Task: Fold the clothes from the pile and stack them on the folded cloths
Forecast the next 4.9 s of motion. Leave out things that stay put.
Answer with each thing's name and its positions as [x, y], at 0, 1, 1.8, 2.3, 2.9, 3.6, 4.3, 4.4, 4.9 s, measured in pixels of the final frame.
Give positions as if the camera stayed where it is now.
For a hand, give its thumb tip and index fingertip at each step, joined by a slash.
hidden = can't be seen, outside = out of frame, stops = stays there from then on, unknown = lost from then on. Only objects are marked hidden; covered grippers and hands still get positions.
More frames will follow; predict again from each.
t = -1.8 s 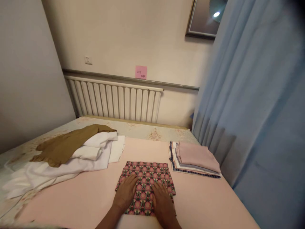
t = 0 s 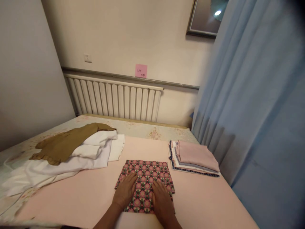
right hand: [154, 193]/[150, 184] [155, 193]/[151, 185] [155, 193]/[151, 185] [155, 193]/[151, 185] [155, 193]/[151, 185] [155, 193]/[151, 184] [155, 193]/[151, 185] [156, 194]/[152, 185] [171, 201]/[166, 190]

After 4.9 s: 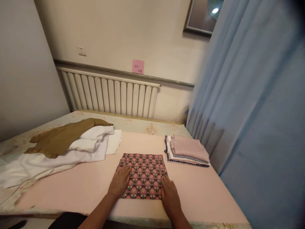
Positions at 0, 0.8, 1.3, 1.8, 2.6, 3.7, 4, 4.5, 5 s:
left hand: [130, 175]/[133, 168] [153, 186]/[154, 176] [147, 183]/[146, 171] [132, 180]/[132, 169] [128, 180]/[128, 170] [128, 179]/[128, 170] unknown
right hand: [165, 189]/[160, 179] [164, 190]/[162, 180] [165, 189]/[161, 179] [163, 190]/[161, 180] [137, 187]/[136, 176] [161, 186]/[160, 177] stops

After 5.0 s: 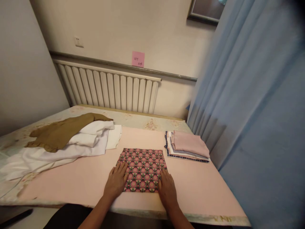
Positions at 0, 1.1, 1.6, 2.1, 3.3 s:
pink and black patterned cloth: [142, 169] [142, 169] [141, 169] [141, 168] [191, 132]
left hand: [128, 173]/[128, 164] [126, 171]/[126, 162] [121, 164]/[117, 166] [128, 162]/[126, 163] [177, 128]/[176, 126]
right hand: [162, 180]/[160, 172] [162, 179]/[161, 171] [163, 167]/[164, 170] [157, 163]/[158, 166] unknown

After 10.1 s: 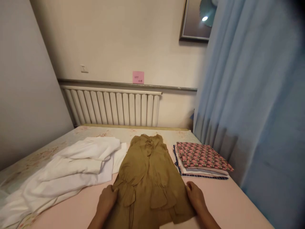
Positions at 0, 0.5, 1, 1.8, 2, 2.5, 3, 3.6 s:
olive green blouse: [148, 179] [149, 182] [148, 188] [147, 188] [147, 188] [148, 188] [147, 186] [149, 185]
left hand: [116, 187]/[115, 190] [107, 213]/[107, 214] [104, 216]/[103, 219] [124, 210]/[125, 201] [151, 218]/[152, 204] [158, 204]/[161, 205] [130, 178]/[131, 180] [133, 184]/[134, 187]
right hand: [188, 185]/[185, 185] [194, 202]/[191, 202] [200, 213]/[196, 205] [187, 213]/[181, 201] [188, 213]/[182, 201] [189, 213]/[182, 201] [190, 213]/[182, 202] outside

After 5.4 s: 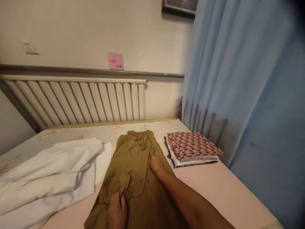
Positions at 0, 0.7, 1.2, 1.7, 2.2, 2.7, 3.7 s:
olive green blouse: [136, 180] [138, 185] [139, 186] [141, 190] [139, 187] [140, 187] [139, 197]
left hand: [122, 196]/[124, 199] [123, 194]/[123, 199] [121, 192]/[123, 197] [159, 219]/[162, 214] [145, 210]/[146, 201] [146, 215]/[148, 206] outside
right hand: [151, 158]/[150, 157] [164, 194]/[162, 178] [174, 212]/[168, 195] [178, 211]/[169, 195] [179, 211]/[169, 195] [184, 213]/[171, 194] [175, 207]/[167, 201]

